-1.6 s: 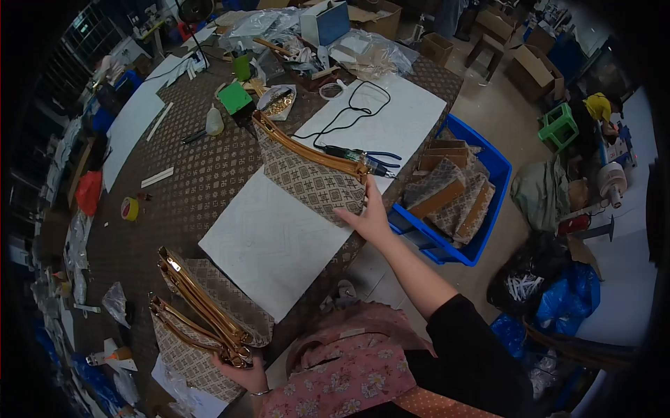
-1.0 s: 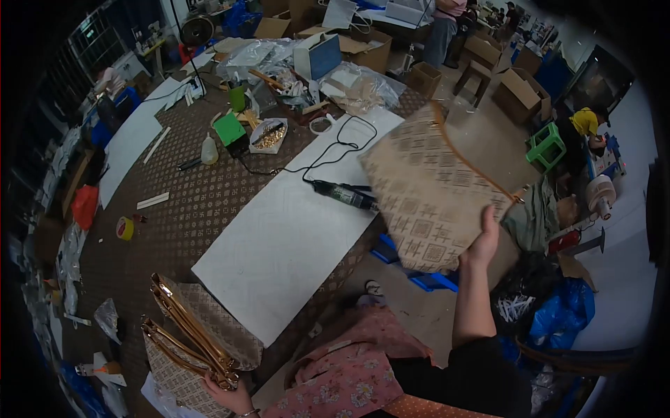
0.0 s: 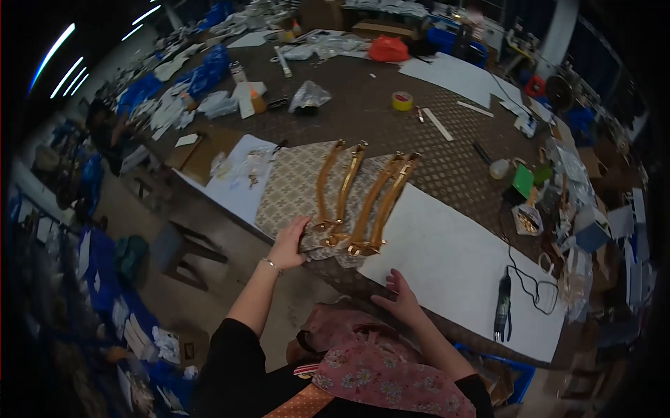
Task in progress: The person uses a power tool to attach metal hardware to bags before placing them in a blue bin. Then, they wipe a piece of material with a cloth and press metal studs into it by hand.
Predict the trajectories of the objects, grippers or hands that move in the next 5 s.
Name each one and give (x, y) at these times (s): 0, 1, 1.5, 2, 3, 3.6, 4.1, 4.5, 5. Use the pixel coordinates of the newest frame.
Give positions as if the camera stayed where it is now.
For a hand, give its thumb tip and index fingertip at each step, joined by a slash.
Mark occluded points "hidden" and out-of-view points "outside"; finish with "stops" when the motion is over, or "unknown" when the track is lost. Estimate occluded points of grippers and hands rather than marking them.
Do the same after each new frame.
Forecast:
patterned handbag with tan trim: (501, 400) (511, 369) (511, 369) (511, 369) (511, 369) (511, 369) hidden hidden hidden
stack of patterned handbags: (333, 199) (445, 237) (551, 383) (516, 408) outside outside hidden hidden hidden
left hand: (305, 254)/(309, 218) (441, 300)/(448, 289) outside (509, 415)/(511, 417) (431, 383)/(431, 382) (394, 388)/(394, 384) (225, 384)/(224, 379) (233, 404)/(228, 397) (240, 246)/(225, 217)
right hand: (377, 295)/(389, 276) (456, 289)/(468, 279) outside outside (487, 406)/(486, 406) (460, 376)/(462, 374) (251, 319)/(251, 308) (283, 261)/(287, 257) (451, 250)/(463, 244)

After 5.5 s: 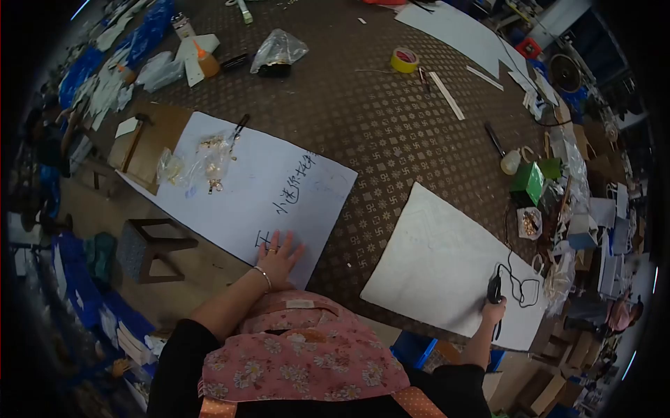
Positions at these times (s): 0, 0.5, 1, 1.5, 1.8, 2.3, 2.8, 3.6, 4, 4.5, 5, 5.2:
black electric screwdriver: (494, 291) (318, 174) (304, 172) (312, 178) stops
white paper sheet with handwriting: (267, 193) (196, 150) stops
wooden-handled hammer: (133, 144) (133, 144) (133, 144) (133, 144) (133, 144) (140, 130) (174, 113) (174, 120) stops
white tissue cloth: hidden hidden (123, 97) (123, 97) (123, 97) (123, 97) (123, 97) (136, 75) (159, 78) (154, 132) (143, 169) (143, 169)
clear bag of silver washers: hidden hidden hidden (116, 103) (116, 103) (116, 103) (116, 103) (148, 86) (171, 76) (174, 87) stops
left hand: (294, 290)/(303, 246) (288, 281)/(300, 245) (187, 288)/(185, 277) (192, 339)/(190, 333) (180, 313)/(184, 315) (122, 228)/(125, 228) (103, 139)/(96, 135) (123, 79)/(125, 80) (148, 72)/(148, 69) (137, 113)/(146, 99) (110, 146)/(116, 142) (100, 168)/(105, 165)
right hand: (490, 299)/(502, 295) (327, 198)/(326, 167) (304, 187)/(299, 164) (149, 218)/(140, 210) (122, 180)/(118, 173) (127, 146)/(132, 146) (158, 134)/(162, 124) (145, 132)/(151, 121) (144, 131)/(150, 120) (144, 132)/(150, 123) (143, 133)/(147, 121) (138, 140)/(143, 127)

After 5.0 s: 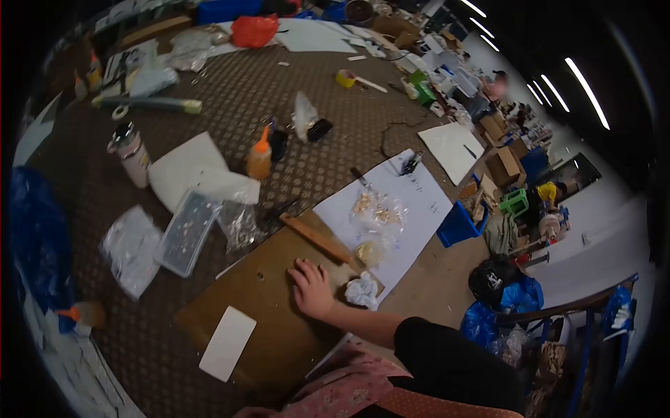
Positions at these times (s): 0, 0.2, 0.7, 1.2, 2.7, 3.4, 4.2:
white tissue cloth: (362, 291) (362, 291) (376, 317) hidden (221, 271) (234, 294) (246, 314)
grey patterned stool: hidden hidden outside (347, 408) hidden hidden hidden
stack of white punched panels: (69, 375) (69, 375) (69, 375) (69, 375) (69, 375) (74, 369) (99, 358)
left hand: (250, 390)/(246, 376) outside outside (305, 409)/(299, 407) outside unknown
right hand: (299, 289)/(293, 271) (302, 303)/(292, 285) (381, 308)/(372, 299) (247, 338)/(230, 335) (209, 276)/(203, 258) unknown

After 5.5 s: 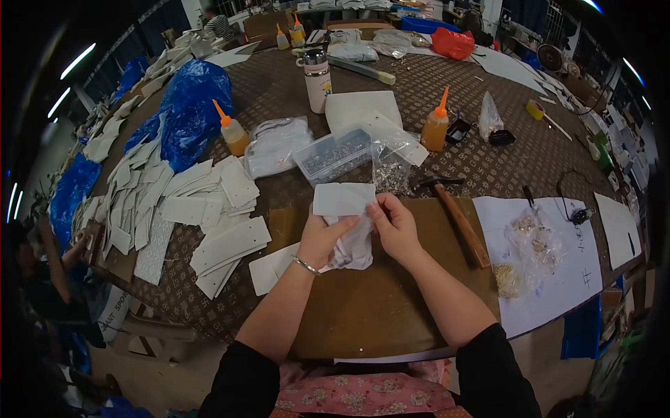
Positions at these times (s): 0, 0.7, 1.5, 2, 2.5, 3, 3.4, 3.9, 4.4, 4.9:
white tissue cloth: (345, 222) (339, 209) (357, 210) (370, 184) (373, 196) (404, 182) (388, 152) (378, 198) (373, 215) (306, 288)
left hand: (349, 215)/(345, 199) (330, 209)/(327, 197) (333, 212)/(327, 194) (302, 197)/(297, 196) (321, 184)/(317, 165) (361, 137)/(350, 123) (386, 174)/(379, 159) (375, 214)/(361, 178) (381, 231)/(363, 192) (291, 274)/(298, 262)
right hand: (370, 207)/(369, 208) (360, 236)/(352, 221) (398, 193)/(391, 192) (466, 173)/(461, 168) (487, 173)/(474, 168) (492, 168)/(480, 159) (417, 185)/(409, 170) (394, 203)/(383, 184) (382, 223)/(376, 206) (314, 307)/(315, 257)

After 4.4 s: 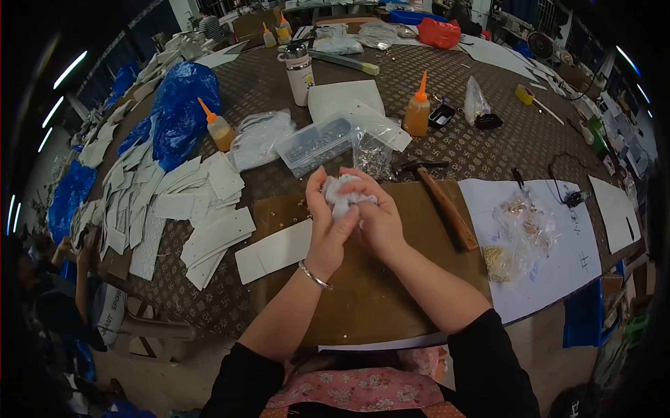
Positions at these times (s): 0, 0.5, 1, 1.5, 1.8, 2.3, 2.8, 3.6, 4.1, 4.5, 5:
white tissue cloth: (345, 195) (280, 269) (206, 403) outside hidden hidden hidden hidden hidden hidden hidden
white rectangular pad: (274, 251) (274, 251) (274, 251) (274, 251) (274, 251) (274, 251) (274, 251) (288, 272) (311, 297) (321, 289) (322, 285)
stack of white punched panels: (213, 219) (213, 219) (213, 219) (213, 219) (213, 219) (204, 233) (209, 231) (201, 239) (216, 227) (214, 236) (214, 236)
white panel with grey geometric pattern: (218, 235) (218, 235) hidden hidden hidden (195, 253) (197, 242) (205, 239) (223, 227) (242, 216) (317, 230)
left hand: (353, 210)/(334, 173) (265, 255)/(273, 244) (198, 406)/(203, 405) outside outside (182, 268)/(171, 254) (249, 237)/(238, 206) (286, 284)/(291, 258) (218, 249)/(205, 224) (225, 232)/(222, 221) (290, 247)/(296, 237)
right hand: (356, 203)/(348, 186) (288, 288)/(285, 236) (219, 286)/(210, 261) (223, 298)/(215, 281) (298, 247)/(298, 226) (371, 239)/(370, 233) (367, 237)/(366, 230) (338, 253)/(332, 247) (344, 271)/(337, 267) (360, 286)/(357, 281) (356, 286)/(348, 279)

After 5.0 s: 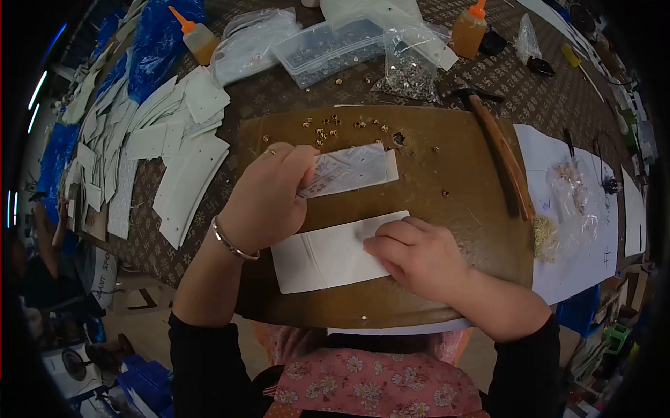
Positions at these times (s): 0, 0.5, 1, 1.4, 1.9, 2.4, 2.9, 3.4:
white rectangular pad: (337, 252) (365, 220) stops
white panel with grey geometric pattern: (337, 172) (340, 250) (341, 251) (344, 250) (342, 251) (329, 256) (314, 263) (314, 263)
white strip with punched holes: (435, 48) (435, 48) (435, 48) (435, 48) (435, 48) (435, 48) (419, 42) (420, 39)
left hand: (289, 193)/(299, 180) (318, 270)/(327, 241) (334, 259)/(356, 240) (334, 256)/(357, 237) (335, 257)/(357, 241) (334, 257)/(352, 242) (331, 255)/(345, 242) (334, 260)/(347, 242)
right hand: (386, 254)/(376, 245) (413, 240)/(405, 212) (395, 237)/(391, 229) (393, 232)/(389, 224) (393, 236)/(388, 225) (399, 219)/(393, 199) (423, 24)/(420, 16) (431, 26)/(435, 25)

